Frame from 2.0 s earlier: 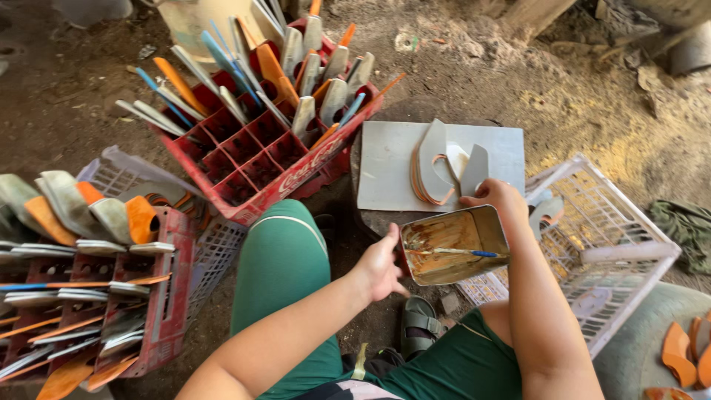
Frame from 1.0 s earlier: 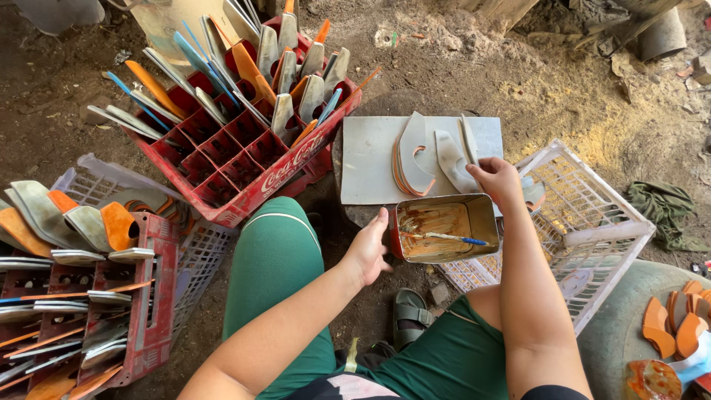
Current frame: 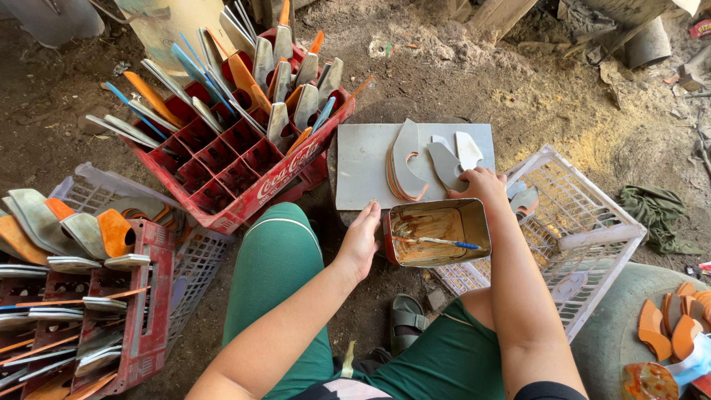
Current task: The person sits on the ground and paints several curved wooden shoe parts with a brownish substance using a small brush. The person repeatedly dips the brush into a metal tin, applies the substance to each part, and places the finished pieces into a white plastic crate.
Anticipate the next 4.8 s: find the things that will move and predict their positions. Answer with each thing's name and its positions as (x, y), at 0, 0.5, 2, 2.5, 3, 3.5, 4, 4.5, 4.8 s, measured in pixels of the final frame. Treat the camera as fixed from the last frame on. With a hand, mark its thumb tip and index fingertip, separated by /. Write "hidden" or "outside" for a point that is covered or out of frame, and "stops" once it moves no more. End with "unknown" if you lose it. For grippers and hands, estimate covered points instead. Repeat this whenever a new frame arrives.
small blue-handled brush: (439, 241) (439, 241) (439, 241) (439, 241) (439, 241) (439, 238) (455, 226) (430, 226) (432, 232)
bunch of grey curved shoe parts: (447, 164) (461, 141) (407, 125) (438, 129) (471, 183) (408, 175) (403, 208) (414, 203) (414, 201)
white curved shoe part: (469, 152) (478, 163) stops
left hand: (376, 206)/(375, 202) (374, 201)/(377, 197) (385, 125)/(382, 115) (416, 145)/(415, 132) (439, 224)/(445, 185) (397, 223)/(383, 193) (392, 257)/(379, 224) (404, 248)/(400, 221) (407, 243)/(396, 215)
right hand: (451, 198)/(462, 181) (477, 158)/(473, 154) (425, 156)/(421, 141) (477, 129)/(448, 126) (523, 136)/(491, 152) (455, 237)/(449, 223) (476, 235)/(466, 225) (444, 239)/(432, 231) (444, 240)/(431, 238)

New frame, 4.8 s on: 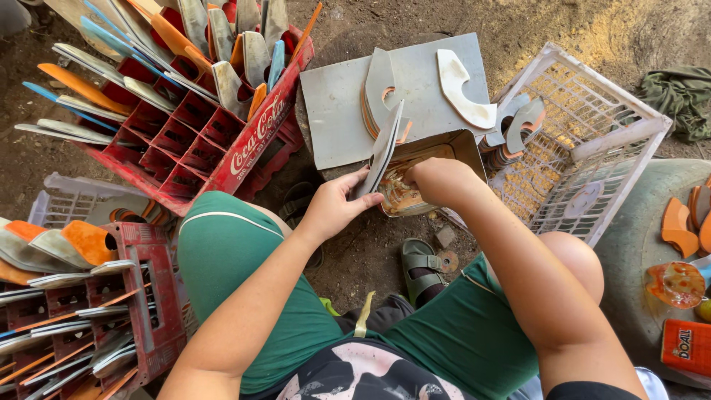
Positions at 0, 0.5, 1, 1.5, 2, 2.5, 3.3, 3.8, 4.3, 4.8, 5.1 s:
small blue-handled brush: (407, 181) (463, 155) (452, 136) (432, 129) (421, 117) (416, 135) (425, 124) (430, 122) (489, 89) (427, 169) (404, 182)
bunch of grey curved shoe parts: (382, 151) (371, 125) (409, 99) (401, 101) (403, 102) (399, 101) (390, 90) (395, 97) (390, 94) (369, 94) (357, 112)
left hand: (380, 198)/(368, 170) (371, 176)/(350, 147) (379, 147)/(386, 115) (377, 145)/(378, 112) (375, 146)/(380, 117) (375, 145)/(373, 115) (377, 140)/(369, 104) (376, 144)/(369, 113) (380, 147)/(367, 115) (367, 143)/(350, 118) (366, 152)/(347, 135)
right hand: (423, 188)/(412, 187) (500, 159)/(483, 155) (467, 148)/(467, 129) (456, 143)/(446, 128) (446, 139)/(436, 121) (444, 149)/(430, 137) (448, 140)/(433, 126) (449, 138)/(435, 119) (481, 107)/(487, 88) (447, 169)/(446, 170) (424, 177)/(423, 173)

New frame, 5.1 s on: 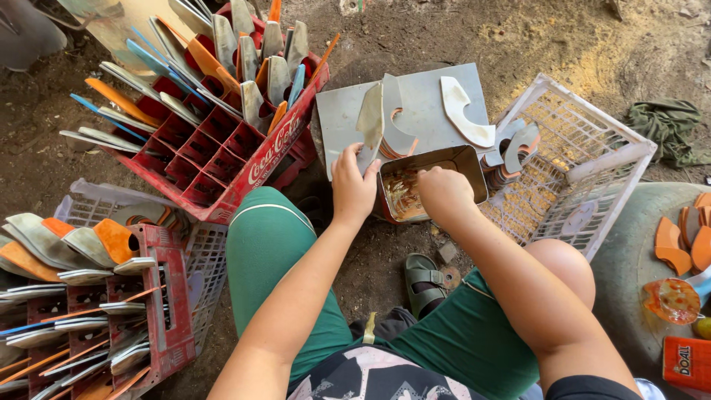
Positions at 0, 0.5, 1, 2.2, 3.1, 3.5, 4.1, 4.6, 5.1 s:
small blue-handled brush: (413, 187) (400, 188) (424, 175) (454, 103) (423, 127) (437, 113) (453, 112) (458, 110) (434, 182)
bunch of grey curved shoe parts: (370, 124) (378, 130) (370, 120) (400, 115) (399, 119) (397, 118) (393, 117) (394, 122) (352, 114)
left hand: (377, 161)/(359, 145) (384, 159)/(371, 149) (376, 149)/(364, 140) (366, 134)/(391, 142) (360, 126)/(389, 137) (363, 128)/(391, 137) (357, 127)/(386, 135) (359, 132)/(388, 140) (328, 137)/(350, 132)
right hand: (430, 187)/(430, 183) (417, 193)/(414, 188) (441, 182)/(441, 178) (450, 136)/(449, 134) (453, 137)/(452, 135) (443, 140)/(446, 138) (456, 141)/(455, 138) (466, 135)/(467, 131) (455, 186)/(447, 179)

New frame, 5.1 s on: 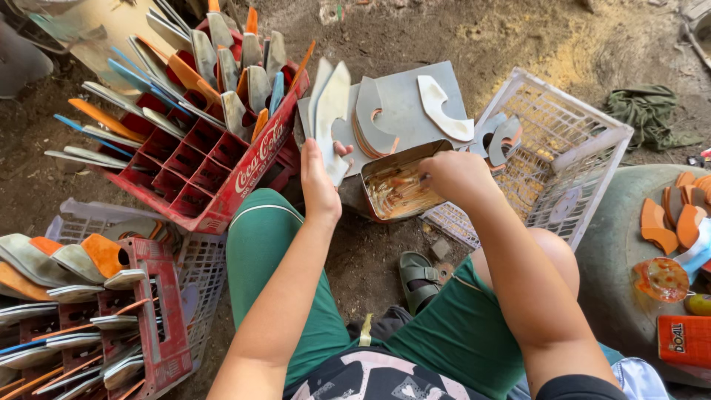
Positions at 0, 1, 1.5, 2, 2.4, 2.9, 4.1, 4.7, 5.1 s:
small blue-handled brush: (416, 181) (408, 205) (395, 174) (470, 118) (402, 143) (426, 115) (433, 116) (419, 121) (416, 116)
bunch of grey curved shoe parts: (329, 120) (345, 143) (345, 142) (351, 121) (382, 116) (383, 115) (366, 97) (359, 103) (373, 108)
left hand: (307, 143)/(329, 137) (325, 165)/(348, 169) (325, 163)/(346, 168) (321, 142)/(351, 147) (348, 138)/(377, 147) (350, 132)/(374, 143) (347, 129)/(382, 127) (353, 134)/(381, 123) (354, 136)/(385, 134)
right hand: (436, 183)/(428, 177) (425, 209)/(417, 202) (418, 174)/(404, 169) (480, 135)/(484, 122) (428, 155)/(429, 145) (436, 135)/(438, 130) (421, 142)/(422, 146) (409, 146)/(412, 148) (433, 125)/(430, 128)

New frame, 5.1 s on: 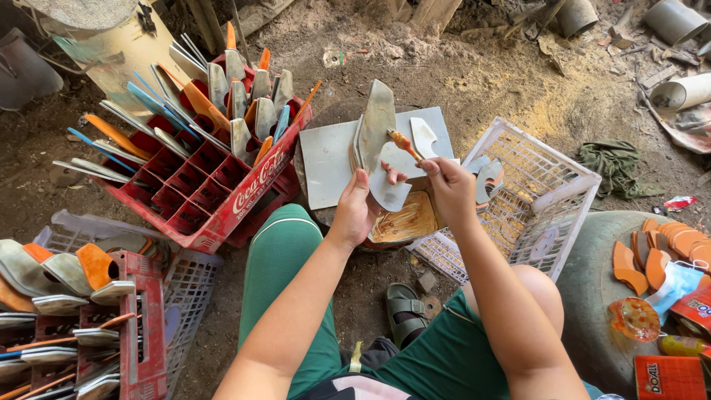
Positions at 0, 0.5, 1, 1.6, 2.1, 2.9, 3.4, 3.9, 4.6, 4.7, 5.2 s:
small blue-handled brush: (413, 153) (434, 149) (414, 154) (461, 140) (444, 154) (411, 215) (414, 211) (421, 200) (398, 210) (406, 215) (433, 214)
bunch of grey curved shoe parts: (375, 144) (375, 145) (379, 143) (392, 133) (404, 182) (375, 177) (378, 181) (378, 181) (378, 183) (378, 184) (371, 166)
left hand: (357, 169)/(386, 168) (356, 168)/(383, 168) (356, 166)/(384, 168) (356, 165)/(377, 159) (381, 191)/(394, 178) (361, 214)/(358, 188) (361, 216)/(362, 189) (362, 217)/(362, 190) (360, 218)/(363, 193) (361, 219)/(363, 193) (355, 201)/(352, 179)
right hand: (429, 162)/(426, 165) (443, 157)/(439, 158) (433, 159)/(435, 162) (433, 161)/(430, 167) (432, 176)/(433, 179) (427, 217)/(424, 213) (432, 210)/(426, 208) (443, 208)/(439, 204) (406, 217)/(405, 210) (417, 219)/(416, 213) (450, 217)/(454, 215)

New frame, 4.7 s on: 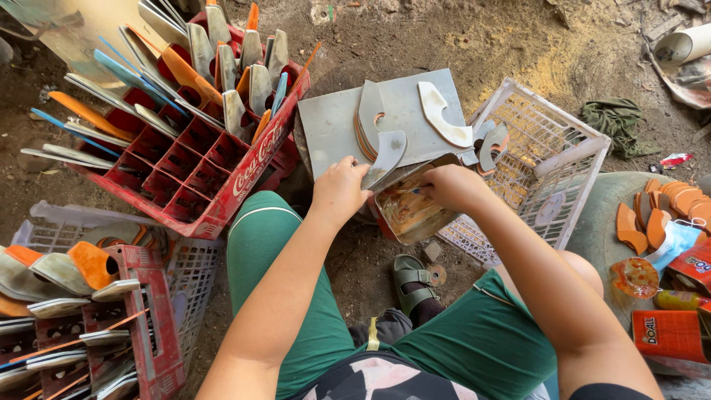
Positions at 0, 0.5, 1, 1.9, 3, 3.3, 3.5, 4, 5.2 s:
small blue-handled brush: (413, 190) (443, 189) (451, 154) (434, 150) (422, 163) (448, 141) (439, 166) (450, 149) (455, 143)
bunch of grey curved shoe parts: (386, 158) (379, 139) (416, 141) (411, 139) (403, 146) (411, 143) (412, 146) (406, 142) (411, 155)
left hand: (368, 195)/(369, 169) (362, 177)/(358, 154) (389, 173)/(396, 152) (387, 176)/(392, 152) (386, 183)/(388, 157) (386, 181)/(393, 155) (384, 181)/(393, 157) (380, 178)/(387, 154) (386, 189)/(393, 165)
right hand: (425, 194)/(423, 187) (462, 192)/(465, 189) (450, 181)/(453, 173) (444, 178)/(447, 170) (442, 176)/(443, 167) (455, 167)/(457, 161) (451, 186)/(451, 177) (457, 179)/(459, 171) (469, 158)/(471, 154)

